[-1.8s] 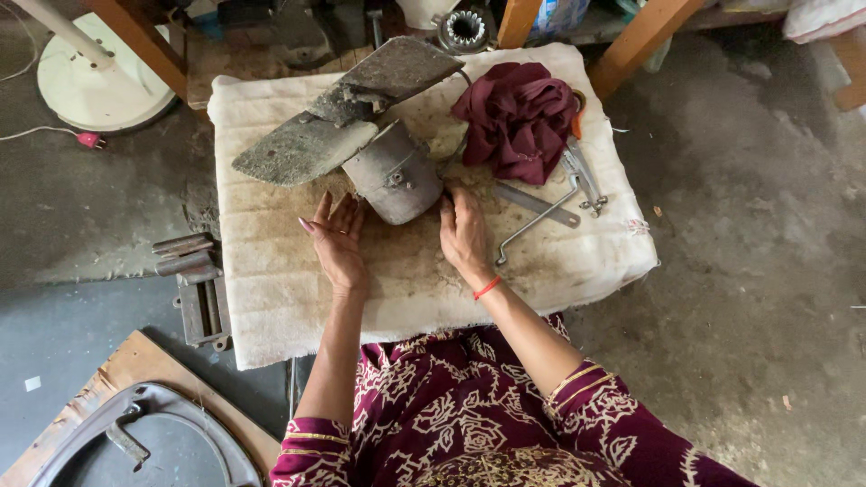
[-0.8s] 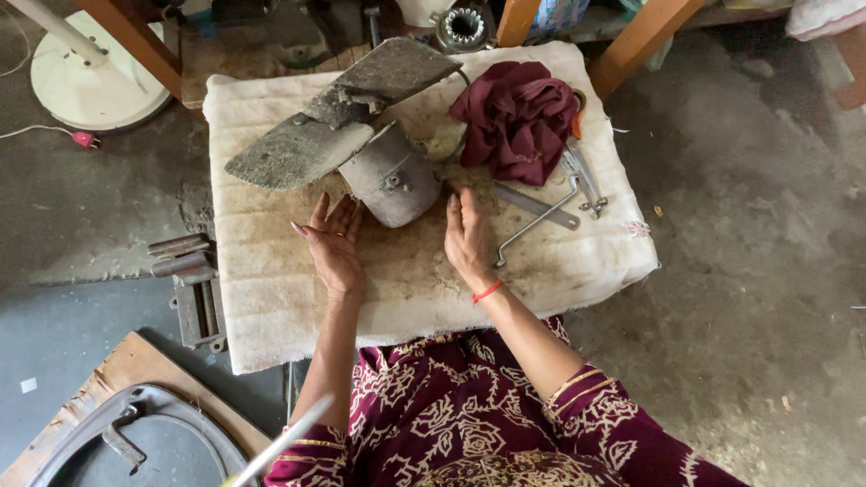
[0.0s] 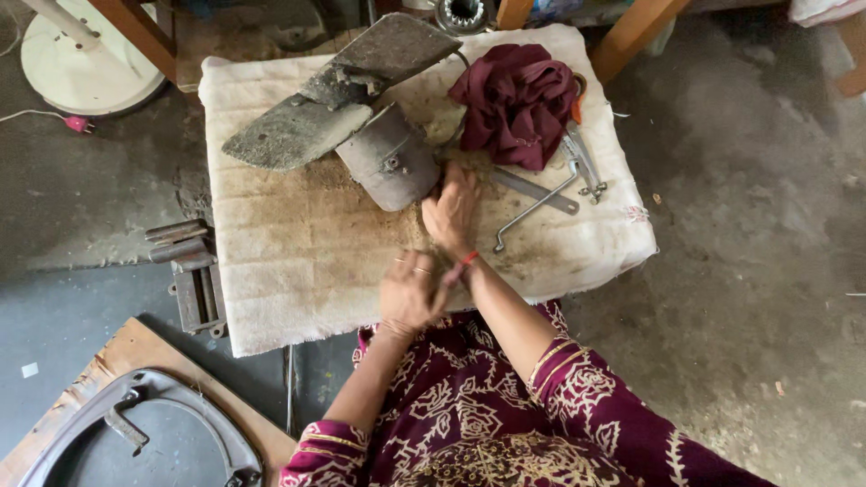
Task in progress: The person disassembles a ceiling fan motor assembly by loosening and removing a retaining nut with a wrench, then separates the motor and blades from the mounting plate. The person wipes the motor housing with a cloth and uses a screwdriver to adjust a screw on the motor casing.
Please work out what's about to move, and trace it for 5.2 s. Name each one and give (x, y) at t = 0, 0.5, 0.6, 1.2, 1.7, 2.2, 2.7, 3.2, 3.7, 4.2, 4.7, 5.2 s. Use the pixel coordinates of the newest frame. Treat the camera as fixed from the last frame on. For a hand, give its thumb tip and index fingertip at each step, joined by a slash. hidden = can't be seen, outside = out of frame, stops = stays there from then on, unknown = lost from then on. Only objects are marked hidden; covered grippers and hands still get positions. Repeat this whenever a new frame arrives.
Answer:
yellow-handled screwdriver: (365, 352) (415, 306) (426, 289) (473, 221) (475, 217) (467, 193) (448, 179) (450, 175) (443, 183) (448, 183) (455, 188) (447, 172)
left hand: (448, 269)/(428, 252) (405, 206)/(414, 224) (386, 189)/(402, 208) (427, 190)/(426, 181) (430, 185)/(431, 176) (422, 181)/(430, 174) (431, 203)/(433, 206) (428, 194)/(402, 176) (387, 185)/(346, 172) (371, 159)/(359, 155) (373, 163)/(356, 155) (371, 163)/(364, 156)
right hand: (432, 188)/(446, 166) (450, 203)/(449, 191) (452, 245)/(439, 229) (487, 243)/(489, 231) (484, 236)/(487, 225) (472, 203)/(478, 196) (452, 162)/(463, 163) (469, 138)/(480, 141) (542, 139)/(506, 176) (546, 168)/(509, 197) (560, 180)/(520, 205) (549, 152)/(517, 178)

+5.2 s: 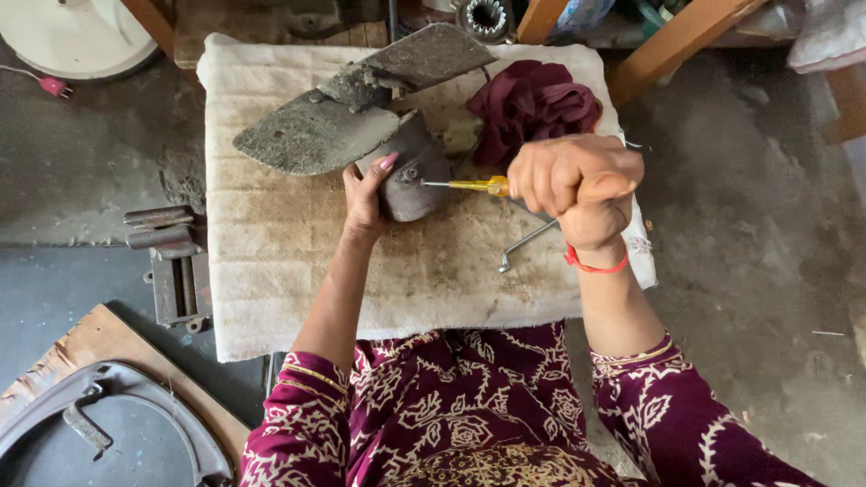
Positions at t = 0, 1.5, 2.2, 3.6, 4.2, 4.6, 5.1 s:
right hand: (631, 188)/(570, 203) (479, 191)/(535, 178) (626, 165)/(545, 205) (634, 166)/(539, 199) (592, 138)/(553, 160) (610, 138)/(548, 176) (620, 144)/(562, 174)

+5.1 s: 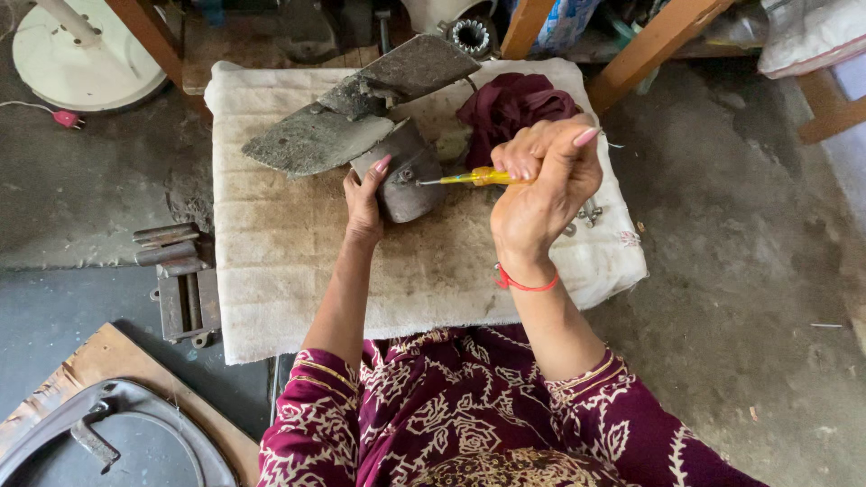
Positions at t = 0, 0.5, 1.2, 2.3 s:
yellow-handled screwdriver: (480, 176) (452, 183) (476, 174) (470, 180)
right hand: (591, 130)/(543, 163) (566, 157)/(523, 191) (572, 130)/(529, 164) (600, 143)/(537, 180)

